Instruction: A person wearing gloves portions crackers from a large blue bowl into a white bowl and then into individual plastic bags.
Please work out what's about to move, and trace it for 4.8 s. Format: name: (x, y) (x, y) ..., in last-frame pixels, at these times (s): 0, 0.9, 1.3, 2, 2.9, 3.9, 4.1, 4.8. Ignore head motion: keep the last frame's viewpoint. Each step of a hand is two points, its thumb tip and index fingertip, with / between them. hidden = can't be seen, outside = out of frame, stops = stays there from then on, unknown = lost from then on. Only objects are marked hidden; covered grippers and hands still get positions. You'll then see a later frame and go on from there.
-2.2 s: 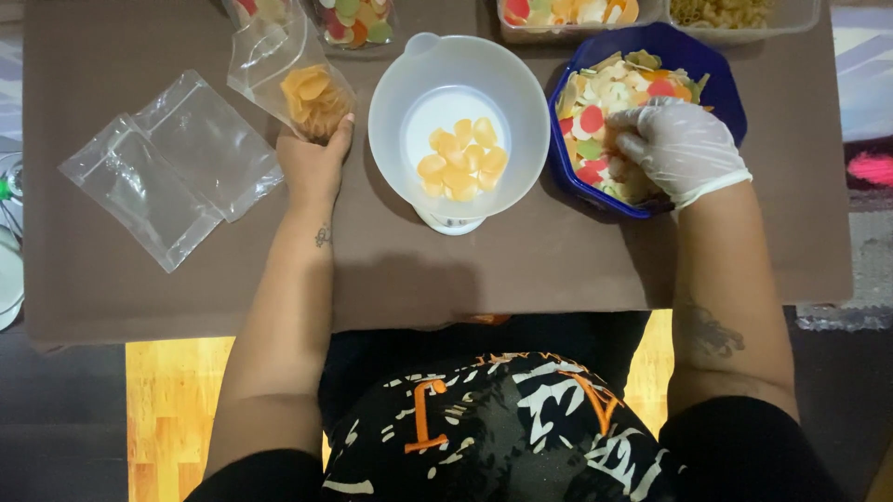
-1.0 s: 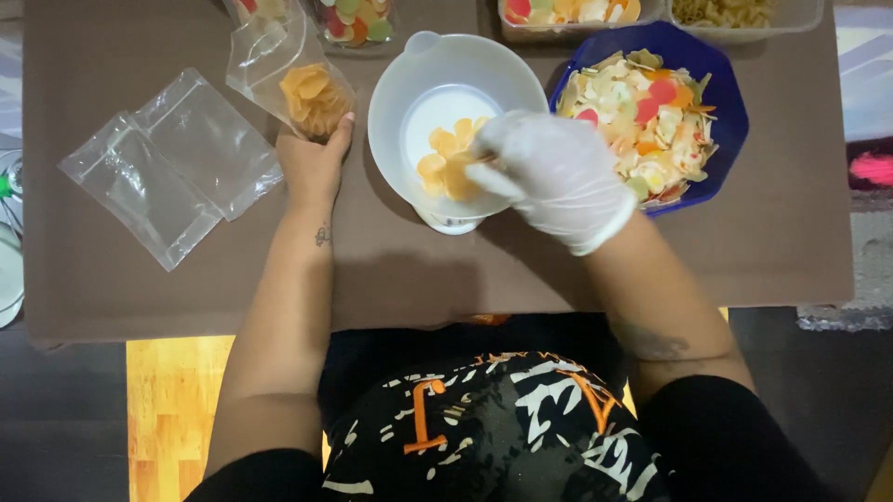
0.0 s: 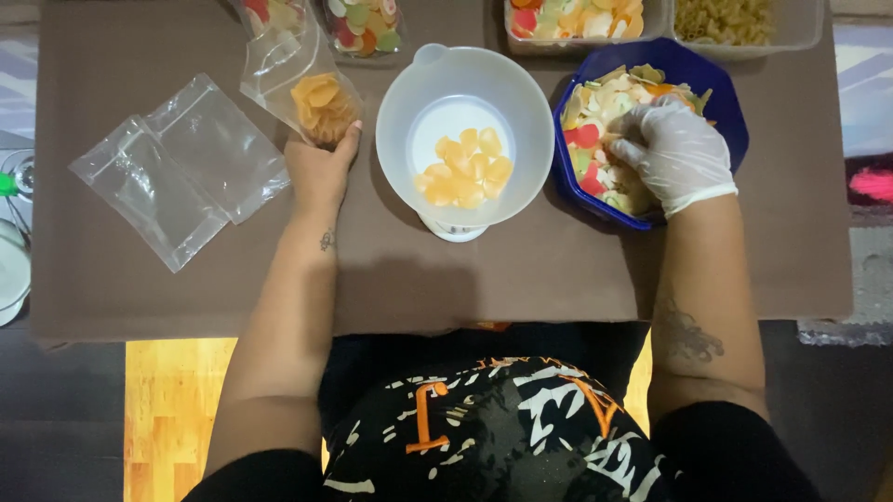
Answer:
left hand: (357, 124)/(338, 124) (356, 125)/(322, 119) stops
right hand: (610, 142)/(621, 130) (636, 137)/(610, 125) (638, 155)/(628, 142) (645, 122)/(644, 118) (594, 150)/(631, 148) (587, 74)/(562, 62) (589, 97)/(612, 74) (611, 113)/(606, 112)

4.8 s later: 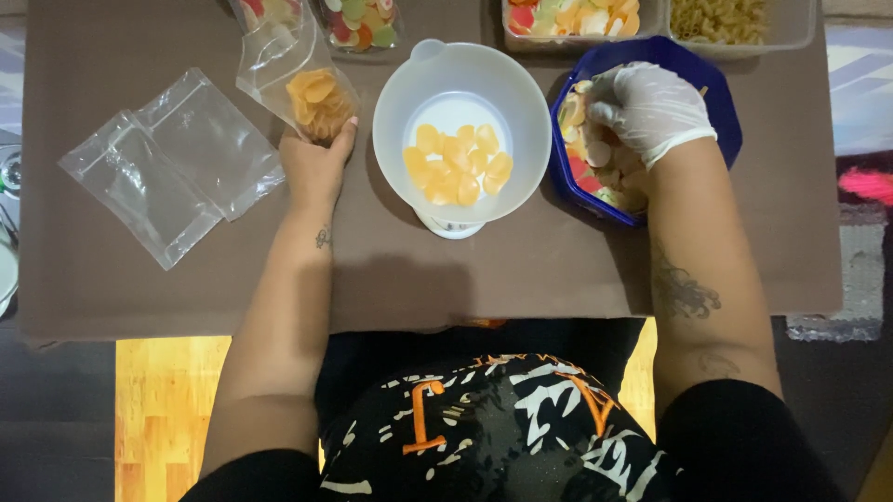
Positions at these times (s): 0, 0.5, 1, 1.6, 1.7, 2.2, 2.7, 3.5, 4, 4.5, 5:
right hand: (605, 112)/(600, 110) (594, 138)/(571, 115) (592, 111)/(587, 112) (608, 109)/(598, 126) (610, 110)/(600, 121) (498, 143)/(489, 141) (485, 136)/(479, 139) (638, 114)/(626, 105) (606, 153)/(601, 138) (601, 142)/(608, 131) (476, 150)/(482, 136)

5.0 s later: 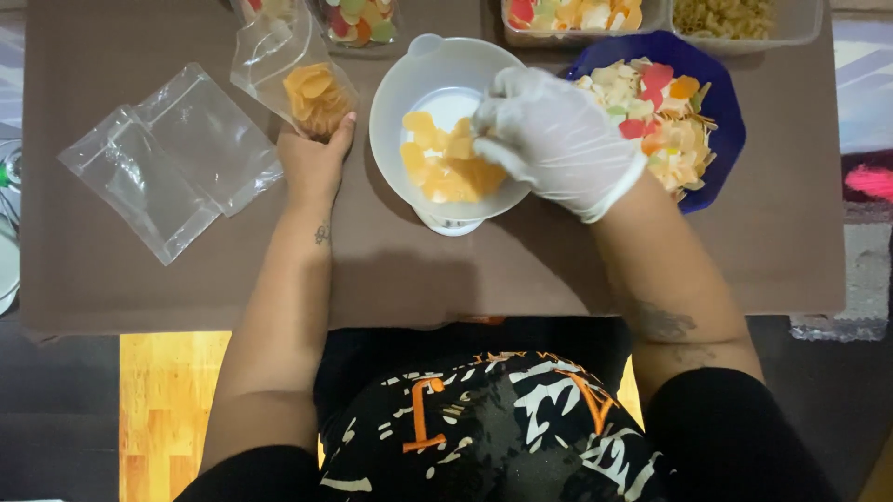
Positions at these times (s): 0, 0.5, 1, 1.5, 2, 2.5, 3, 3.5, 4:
right hand: (477, 146)/(484, 131) (586, 145)/(570, 119) (603, 182)/(618, 170) (636, 121)/(613, 122) (637, 106)/(627, 114) (601, 186)/(594, 167) (621, 121)/(620, 112) (488, 122)/(466, 113) (639, 113)/(627, 97)

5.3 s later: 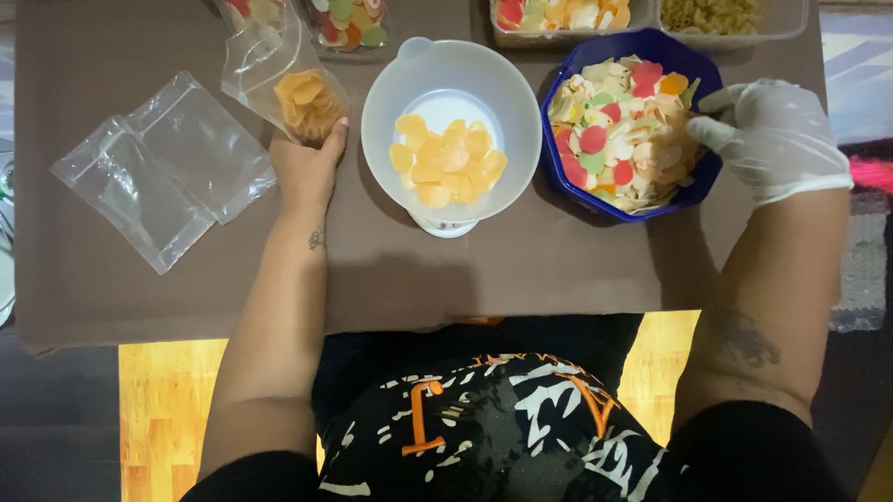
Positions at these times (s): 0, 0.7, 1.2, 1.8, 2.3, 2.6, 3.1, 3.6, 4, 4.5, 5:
pale orange oval cracker: hidden hidden hidden hidden hidden hidden (691, 148) (515, 147) hidden hidden hidden
right hand: (691, 124)/(703, 112) (678, 137)/(683, 140) (637, 98)/(633, 87) (500, 139)/(478, 119) (674, 182)/(681, 150) (681, 174)/(680, 151) (707, 135)/(699, 123) (524, 149)/(504, 133) (538, 156)/(507, 134) (664, 183)/(682, 165) (699, 141)/(690, 113)

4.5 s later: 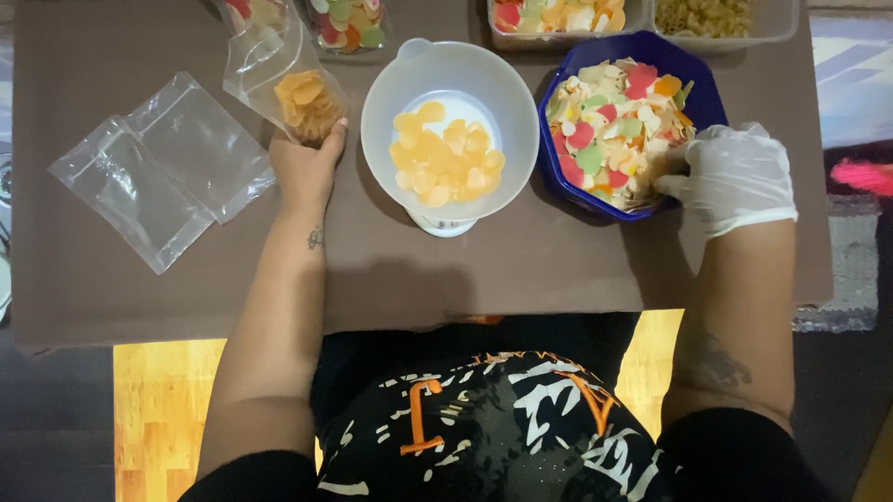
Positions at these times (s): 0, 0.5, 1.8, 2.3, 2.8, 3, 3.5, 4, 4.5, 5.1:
clear zip bag of orange crackers: (292, 89) (289, 88) outside (314, 73) (359, 65) (359, 67) (260, 26) (252, 33) (344, 63) (334, 54)
left hand: (342, 122)/(316, 117) (340, 121)/(313, 117) (287, 36)/(262, 24) (359, 113)/(317, 111) (356, 104)/(335, 70) (359, 106)/(340, 65) (331, 59)/(308, 58) (310, 57)/(297, 62) (331, 74)/(309, 47) (325, 85)/(304, 43)
right hand: (657, 182)/(674, 165) (691, 141)/(682, 113) (439, 144)/(435, 123) (406, 94)/(400, 82) (405, 30)/(386, 12) (405, 21)/(381, 4) (419, 141)/(391, 109) (419, 138)/(430, 116) outside (421, 65)/(420, 27)

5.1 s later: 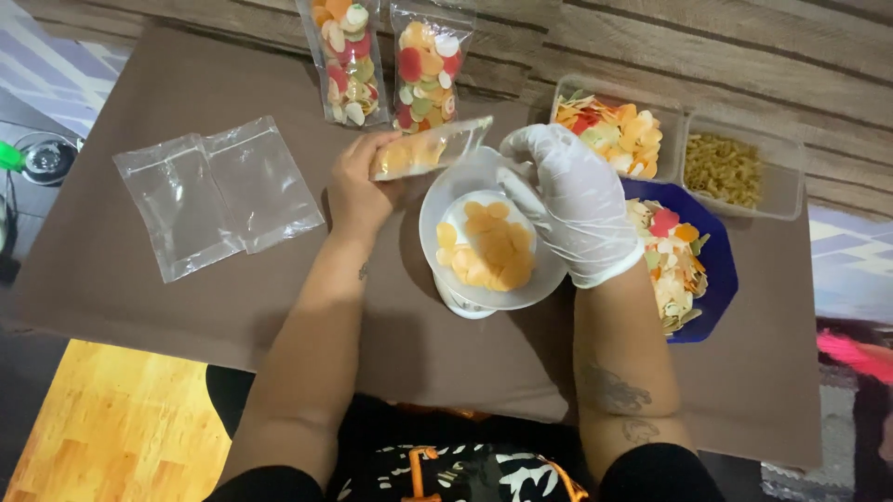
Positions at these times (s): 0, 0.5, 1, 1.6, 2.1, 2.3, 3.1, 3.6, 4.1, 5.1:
clear zip bag of orange crackers: (427, 149) (431, 151) (428, 154) (432, 159) (344, 116) (357, 125) (433, 161) (433, 166) (385, 121) (430, 144)
pinch of orange crackers: hidden hidden (509, 146) (482, 151) hidden hidden hidden hidden hidden hidden
pinch of orange crackers: hidden hidden hidden hidden hidden (481, 219) (512, 165) (476, 169) hidden hidden
left hand: (410, 169)/(408, 136) (418, 168)/(406, 151) (403, 178)/(401, 147) (408, 171)/(410, 145) (378, 132)/(361, 133) (391, 138)/(368, 139) (432, 177)/(406, 144) (432, 174)/(410, 147) (402, 150)/(374, 156) (423, 175)/(405, 147)
right hand: (502, 178)/(510, 150) (483, 217)/(496, 208) (531, 148)/(517, 131) (505, 159)/(487, 142) (484, 233)/(482, 207) (486, 235)/(485, 210) (516, 157)/(515, 152) (495, 171)/(484, 156) (507, 205)/(520, 189) (511, 194)/(518, 192)

